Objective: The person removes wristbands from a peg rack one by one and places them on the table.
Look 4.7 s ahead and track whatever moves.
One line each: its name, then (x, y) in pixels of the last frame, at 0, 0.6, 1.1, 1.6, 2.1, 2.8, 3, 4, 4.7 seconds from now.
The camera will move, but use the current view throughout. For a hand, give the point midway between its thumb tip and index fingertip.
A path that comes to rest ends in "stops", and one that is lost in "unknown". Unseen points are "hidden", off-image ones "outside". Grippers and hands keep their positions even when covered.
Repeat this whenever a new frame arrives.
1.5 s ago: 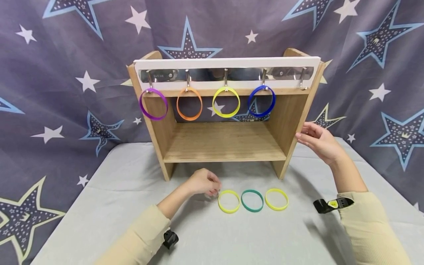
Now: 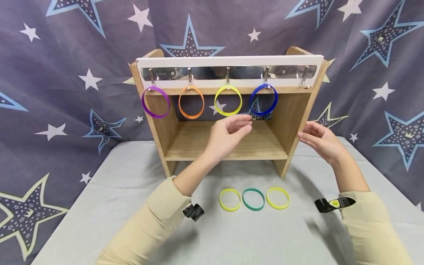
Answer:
blue wristband: (264, 100) (264, 100) (265, 102) (268, 102) (269, 98) (260, 108) (258, 119) (242, 153) (230, 178)
left hand: (247, 122) (247, 109) (252, 106) (254, 102) (253, 99) (244, 110) (241, 119) (229, 149) (218, 171)

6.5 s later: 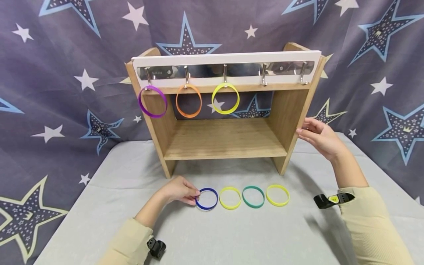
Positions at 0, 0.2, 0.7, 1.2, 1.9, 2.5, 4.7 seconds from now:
yellow wristband: (225, 99) (225, 99) (225, 99) (225, 99) (225, 99) (226, 99) (226, 117)
left hand: (196, 195) (195, 194) (196, 180) (205, 156) (212, 120) (212, 107) (209, 117)

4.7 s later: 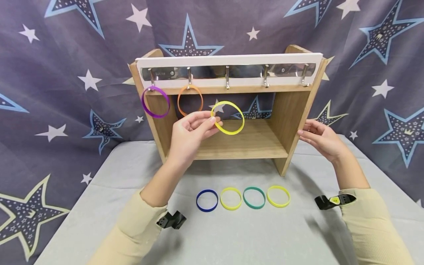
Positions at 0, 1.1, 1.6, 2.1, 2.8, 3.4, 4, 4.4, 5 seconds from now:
yellow wristband: (228, 118) (212, 150) (204, 163) (195, 178) (185, 194) (184, 200) stops
left hand: (211, 118) (197, 147) (189, 159) (182, 174) (173, 189) (173, 196) (172, 181) (172, 161) (178, 134)

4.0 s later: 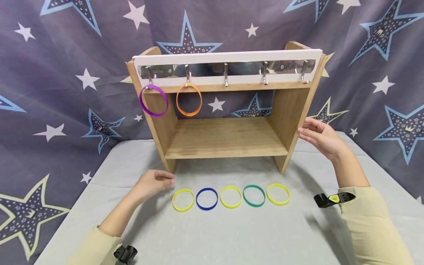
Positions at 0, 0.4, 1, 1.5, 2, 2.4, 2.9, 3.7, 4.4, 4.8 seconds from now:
orange wristband: (189, 99) (189, 99) (189, 99) (189, 99) (190, 100) (193, 100) (194, 95) (183, 103) (179, 121) (182, 140)
left hand: (171, 179) (171, 160) (176, 133) (181, 115) (179, 105) (181, 104) (181, 100) (170, 107) (166, 124) (169, 140)

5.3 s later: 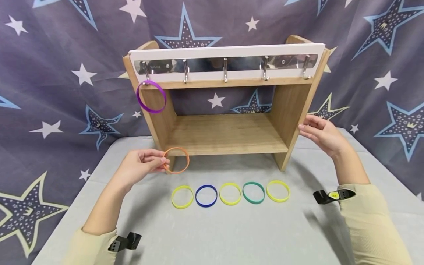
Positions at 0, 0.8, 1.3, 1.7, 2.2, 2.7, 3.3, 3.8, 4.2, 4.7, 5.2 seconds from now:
orange wristband: (176, 160) (164, 182) (158, 191) (158, 195) (158, 199) stops
left hand: (162, 158) (152, 179) (144, 189) (146, 193) (147, 195) (148, 185) (156, 161) (155, 143) (152, 132) (146, 112) (143, 102)

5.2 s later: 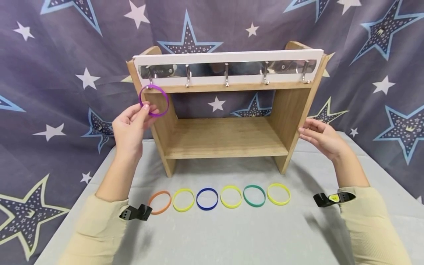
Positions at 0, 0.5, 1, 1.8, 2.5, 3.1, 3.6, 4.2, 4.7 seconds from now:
purple wristband: (154, 101) (153, 100) (145, 95) (134, 113) (140, 144) (146, 163) (148, 177) (138, 188) hidden
left hand: (146, 105) (143, 101) (136, 97) (125, 114) (132, 145) (138, 164) (139, 176) (132, 189) unknown

